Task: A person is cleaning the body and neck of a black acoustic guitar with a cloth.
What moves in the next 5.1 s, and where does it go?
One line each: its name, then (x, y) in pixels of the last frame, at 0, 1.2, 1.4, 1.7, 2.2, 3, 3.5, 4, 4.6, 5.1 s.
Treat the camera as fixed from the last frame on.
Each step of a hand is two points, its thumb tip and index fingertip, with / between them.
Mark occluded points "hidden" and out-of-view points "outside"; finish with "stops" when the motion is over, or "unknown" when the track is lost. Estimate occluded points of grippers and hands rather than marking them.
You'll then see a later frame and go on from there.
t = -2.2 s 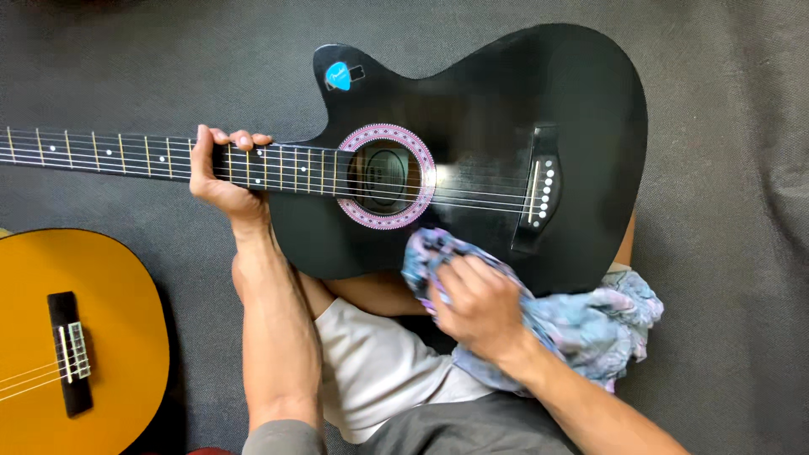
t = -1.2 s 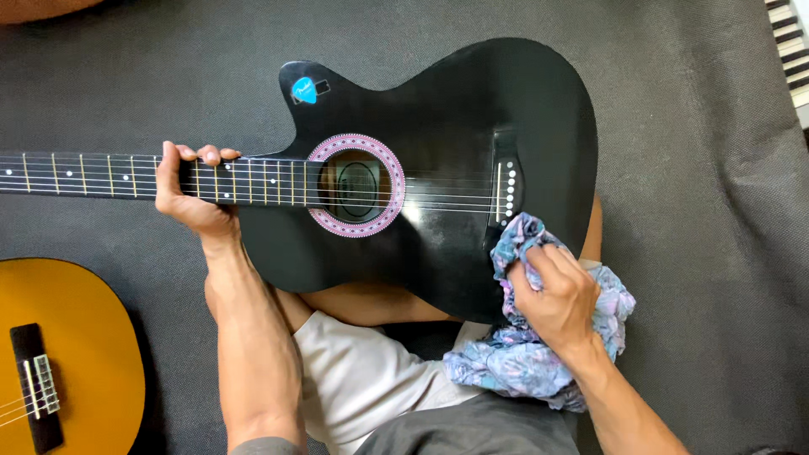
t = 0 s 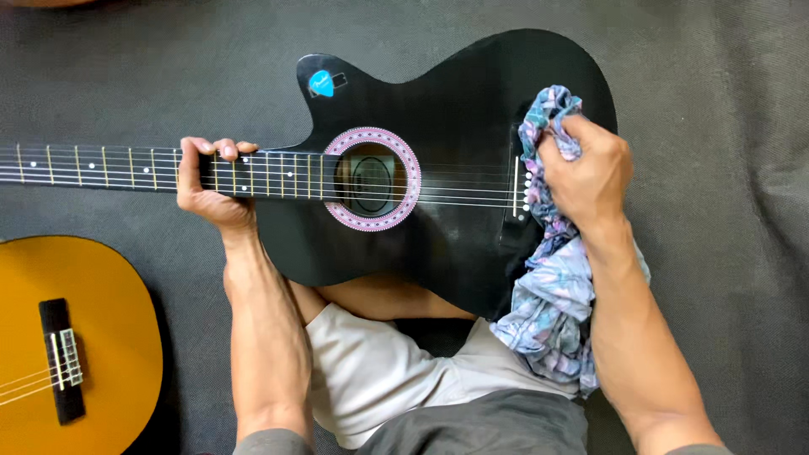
blue and purple floral cloth: (554, 259) (569, 313) (569, 305) (570, 263) (573, 311) (591, 250) (609, 205) (617, 270) (611, 284) (610, 200)
right hand: (549, 142)/(554, 145) (538, 254)/(539, 259) (545, 232)/(550, 230) (554, 150)/(557, 155) (538, 253)/(541, 251) (581, 123)/(583, 128) (588, 72)/(600, 77) (538, 285)/(542, 281) (552, 262)/(552, 265) (565, 84)/(573, 83)

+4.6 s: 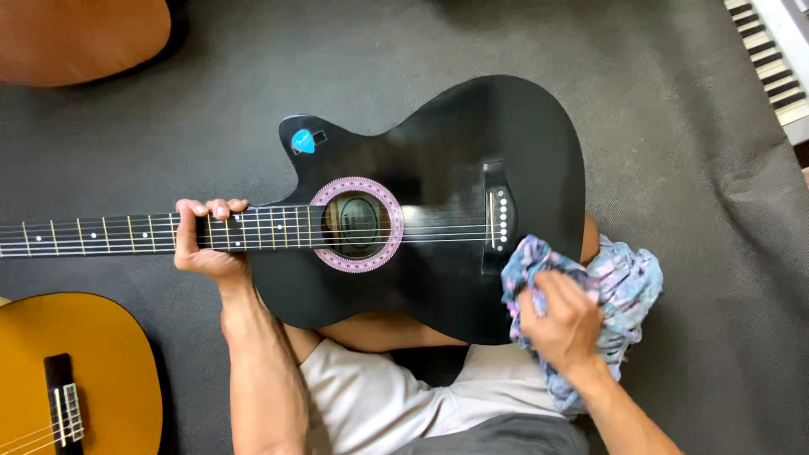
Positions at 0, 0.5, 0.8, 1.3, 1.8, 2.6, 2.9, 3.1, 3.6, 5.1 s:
black acoustic guitar: (392, 224) (392, 226) (393, 225) (393, 231) (396, 230) (387, 233) (409, 228) (414, 209) (424, 212) (340, 152)
blue and purple floral cloth: (588, 303) (577, 223) (577, 228) (584, 304) (547, 320) (508, 312) (456, 321) (434, 340) (271, 282) (206, 384)
left hand: (182, 208)/(200, 216) (178, 213)/(195, 222) (174, 213)/(191, 221) (184, 217)/(199, 224) (185, 216)/(199, 222) (162, 221)/(194, 226) (173, 219)/(203, 223) (173, 211)/(201, 214) (180, 210)/(209, 212) (154, 362)/(143, 323)
right hand: (531, 285)/(531, 288) (523, 120)/(530, 118) (556, 128)/(566, 127) (513, 318)/(513, 317) (423, 306)/(429, 306) (387, 308)/(391, 309) (384, 330)/(397, 319) (381, 336)/(397, 311) (262, 245)/(285, 204) (297, 63)/(305, 73)

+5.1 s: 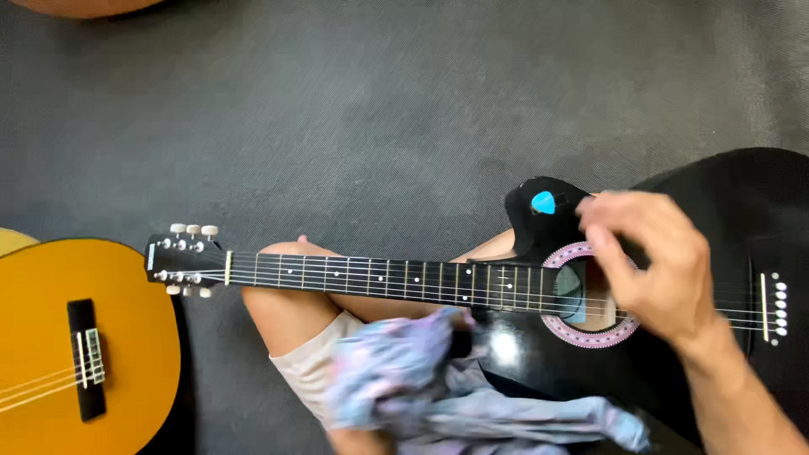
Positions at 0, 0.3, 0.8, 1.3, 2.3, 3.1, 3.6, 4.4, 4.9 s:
black acoustic guitar: (628, 298) (620, 310) (622, 320) (623, 322) (628, 326) (629, 324) (629, 317) (620, 316) (618, 316)
blue and purple floral cloth: (436, 385) (348, 414) (469, 333) (431, 324) (463, 337) (425, 329) (395, 324) (405, 333) (419, 315)
left hand: (402, 369)/(381, 338) (151, 369)/(113, 368) (578, 344)/(557, 297) (476, 330)/(481, 308) (562, 329)/(571, 320) (490, 324)/(493, 309) (400, 305)/(405, 293) (390, 304)/(388, 293) (451, 325)/(452, 305)
right hand: (593, 236)/(591, 237) (560, 236)/(576, 201) (559, 240)/(571, 205) (558, 242)/(571, 209) (565, 243)/(576, 213) (572, 239)/(583, 207) (576, 240)/(584, 204) (528, 242)/(546, 188) (527, 240)/(542, 189)

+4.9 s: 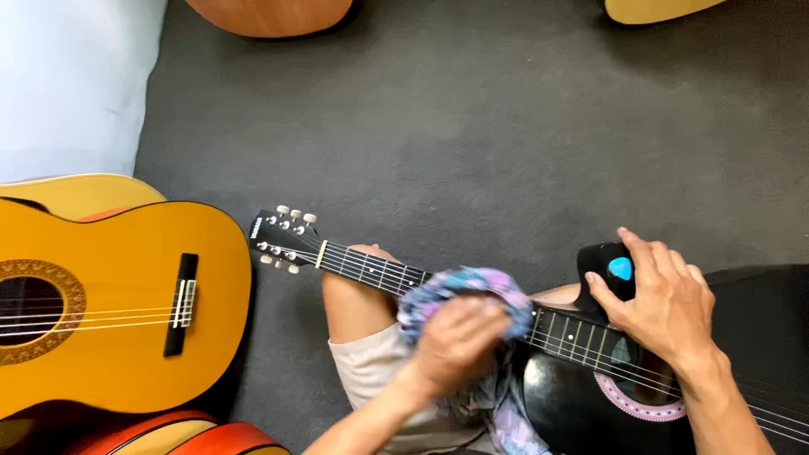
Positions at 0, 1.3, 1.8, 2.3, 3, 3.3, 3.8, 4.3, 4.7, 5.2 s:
blue and purple floral cloth: (470, 322) (450, 340) (420, 337) (487, 338) (498, 351) (472, 347) (497, 350) (500, 353) (498, 361) (502, 347)
left hand: (501, 340)/(506, 321) (454, 293)/(451, 274) (376, 258)/(375, 247) (500, 321)/(513, 308) (596, 335)/(591, 313) (499, 304)/(495, 287) (594, 334)/(599, 325) (589, 311)/(595, 306) (581, 314)/(584, 311) (614, 330)/(614, 323)
right hand: (594, 278)/(623, 231) (594, 276)/(623, 231) (591, 275)/(620, 230) (592, 276)/(623, 230) (612, 259)/(622, 229) (611, 261)/(619, 226) (608, 254)/(615, 227) (608, 255)/(612, 228) (625, 249)/(613, 234) (632, 246)/(611, 235)

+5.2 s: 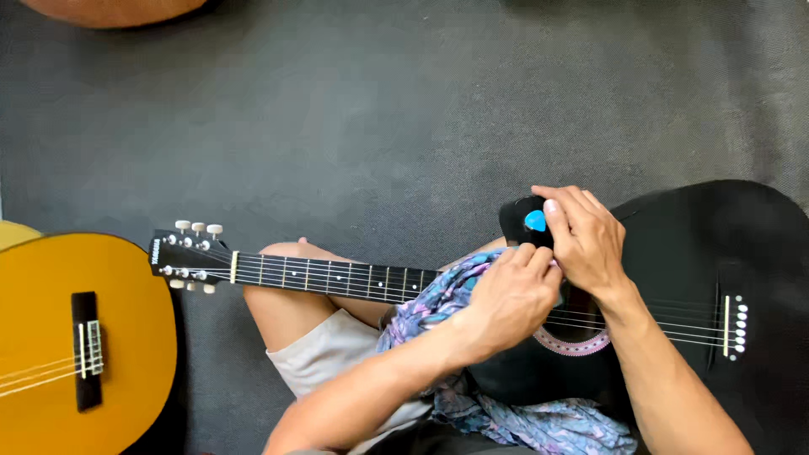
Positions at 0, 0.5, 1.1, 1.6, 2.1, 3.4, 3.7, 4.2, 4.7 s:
blue and purple floral cloth: (453, 322) (453, 325) (431, 338) (462, 363) (462, 365) (383, 335) (391, 337) (443, 330) (408, 330)
left hand: (548, 283)/(548, 276) (536, 280)/(535, 274) (457, 295)/(458, 290) (537, 338)/(533, 338) (535, 346)/(533, 345) (319, 271)/(312, 244) (334, 270)/(329, 242) (535, 305)/(523, 263) (382, 281)/(385, 249)
right hand: (550, 202)/(531, 194) (542, 205)/(531, 196) (543, 214)/(533, 199) (536, 215)/(533, 193) (537, 213)/(532, 192) (547, 216)/(542, 192) (545, 215)/(540, 191) (549, 206)/(537, 194) (549, 208)/(539, 190)

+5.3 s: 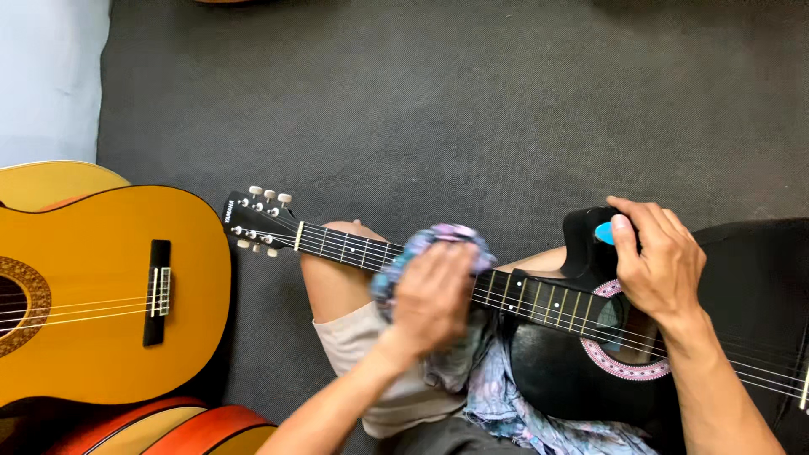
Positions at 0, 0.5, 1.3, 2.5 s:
blue and purple floral cloth: (465, 326) (484, 321) (432, 322) (452, 329)
left hand: (465, 279)/(472, 247) (549, 309)/(563, 278) (376, 242)/(377, 222) (450, 284)/(447, 259)

